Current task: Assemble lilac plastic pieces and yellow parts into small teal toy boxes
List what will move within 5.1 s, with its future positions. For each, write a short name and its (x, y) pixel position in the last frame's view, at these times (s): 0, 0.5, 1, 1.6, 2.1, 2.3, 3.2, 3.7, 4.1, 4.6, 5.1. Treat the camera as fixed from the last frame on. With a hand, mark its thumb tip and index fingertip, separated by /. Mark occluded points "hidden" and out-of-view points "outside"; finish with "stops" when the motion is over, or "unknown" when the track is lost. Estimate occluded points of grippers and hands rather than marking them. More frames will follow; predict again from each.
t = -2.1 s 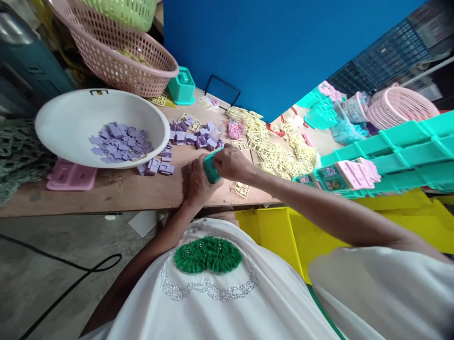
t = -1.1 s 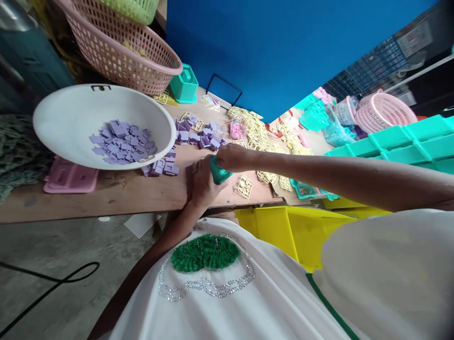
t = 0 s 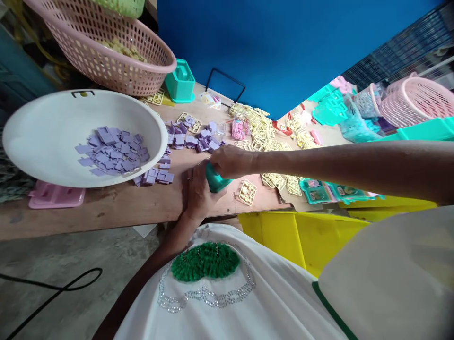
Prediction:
teal toy box: (216, 178) (221, 176) (223, 176) (225, 175) (221, 176) (219, 176) (215, 177) (220, 172) (217, 165) stops
small picture sticker: hidden hidden hidden hidden hidden hidden hidden hidden (223, 179) (240, 192) (243, 190)
left hand: (224, 182)/(211, 161) (225, 184)/(212, 161) (230, 182)/(212, 161) (225, 184)/(212, 162) (228, 181)/(212, 161) (225, 180)/(213, 163) (220, 182)/(214, 163) (223, 182)/(210, 160) (224, 180)/(222, 190) (246, 191)/(235, 195) (247, 192)/(233, 190)
right hand: (219, 170)/(215, 168) (222, 165)/(223, 169) (220, 169)/(222, 173) (219, 169)/(223, 173) (224, 167)/(224, 171) (224, 169)/(223, 169) (219, 175)/(218, 172) (218, 166)/(223, 171) (235, 182)/(223, 181) (242, 199)/(240, 200) (246, 196)/(242, 199)

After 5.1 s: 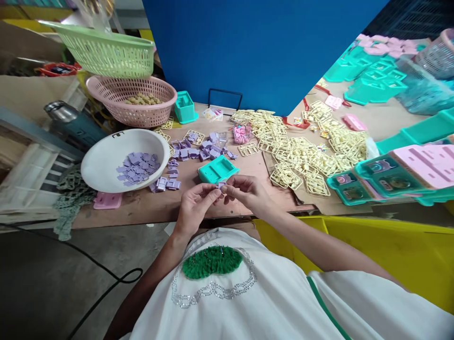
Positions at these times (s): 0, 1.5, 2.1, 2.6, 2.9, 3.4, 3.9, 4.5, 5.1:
small picture sticker: (223, 188) (220, 169) hidden hidden hidden hidden hidden hidden hidden
left hand: (223, 189)/(220, 190) (217, 181)/(201, 164) (226, 182)/(204, 166) (227, 183)/(205, 167) (226, 183)/(205, 166) (225, 181)/(206, 166) (227, 181)/(207, 167) (223, 182)/(204, 168) (218, 187)/(206, 166)
right hand: (216, 191)/(226, 197) (216, 169)/(220, 175) (216, 169)/(218, 173) (217, 169)/(218, 171) (216, 170)/(219, 175) (216, 169)/(218, 171) (218, 172)/(219, 176) (212, 171)/(217, 176) (211, 177)/(207, 175)

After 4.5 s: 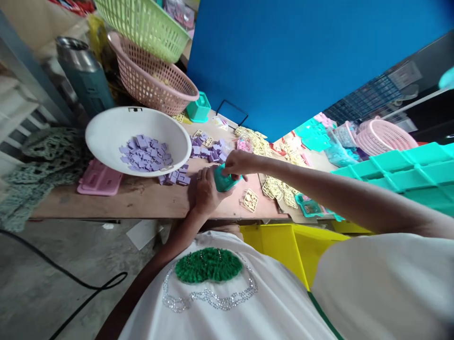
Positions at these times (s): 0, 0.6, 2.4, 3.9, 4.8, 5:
teal toy box: (225, 178) (227, 179) (263, 188) (233, 188) stops
lilac plastic piece: hidden hidden (257, 166) (231, 179) hidden hidden
right hand: (226, 171)/(230, 176) (226, 176)/(222, 173) (264, 179)/(253, 161) (236, 181)/(225, 175) (235, 179)/(222, 186) (233, 181)/(225, 188)

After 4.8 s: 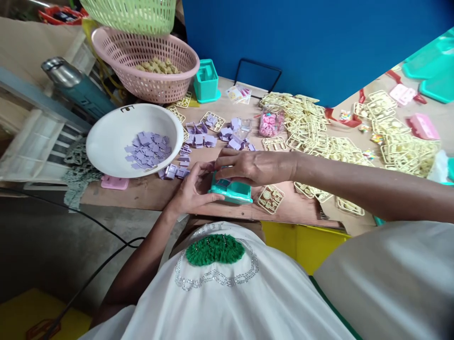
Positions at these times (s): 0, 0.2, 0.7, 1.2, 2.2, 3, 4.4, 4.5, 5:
left hand: (225, 199)/(214, 170) (224, 199)/(214, 170) (222, 200)/(212, 171) (224, 199)/(210, 172) (225, 199)/(211, 173) (229, 199)/(214, 175) (232, 195)/(218, 167) (235, 195)/(218, 164) (237, 196)/(219, 168)
right hand: (226, 180)/(213, 187) (224, 182)/(218, 190) (226, 190)/(220, 194) (230, 186)/(212, 176) (228, 186)/(218, 187) (225, 182)/(218, 177) (238, 185)/(239, 160) (236, 184)/(235, 161) (200, 153)/(197, 152)

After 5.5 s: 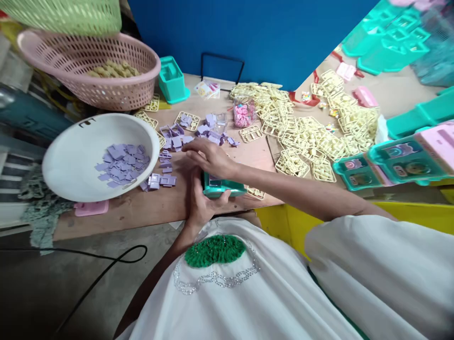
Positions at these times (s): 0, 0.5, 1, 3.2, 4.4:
teal toy box: (223, 185) (222, 183) (215, 182) (224, 182) (226, 194)
lilac plastic piece: hidden hidden hidden (214, 174) (220, 182)
left hand: (230, 189)/(203, 164) (228, 187)/(204, 163) (228, 188)/(204, 164) (218, 184)/(212, 160) (220, 192)/(211, 175)
right hand: (190, 151)/(184, 152) (213, 178)/(205, 175) (211, 178)/(209, 182) (219, 183)/(208, 167) (227, 186)/(207, 184)

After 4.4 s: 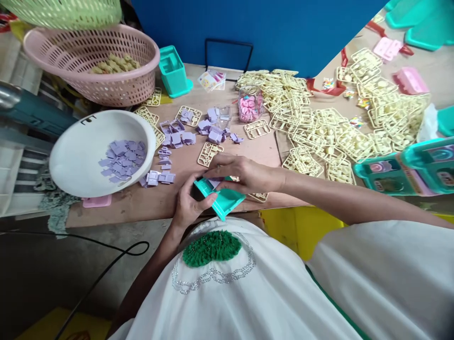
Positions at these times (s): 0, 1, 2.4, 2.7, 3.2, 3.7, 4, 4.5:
teal toy box: (221, 195) (228, 179) (228, 193) (226, 190) (223, 189) (223, 189) (212, 180) (211, 192)
lilac plastic piece: (215, 183) (219, 173) (219, 198) (217, 193) (214, 188) (212, 188) (207, 176) (210, 187)
left hand: (215, 193)/(208, 174) (214, 191)/(210, 169) (213, 199)/(205, 174) (209, 190)/(204, 173) (207, 185)/(204, 173) (204, 184)/(203, 170) (216, 193)/(201, 160) (222, 205)/(205, 172)
right hand: (216, 189)/(200, 185) (220, 205)/(220, 160) (219, 203)/(236, 157) (219, 195)/(232, 154) (216, 190)/(228, 155) (217, 197)/(221, 161) (210, 185)/(200, 169) (210, 191)/(209, 185)

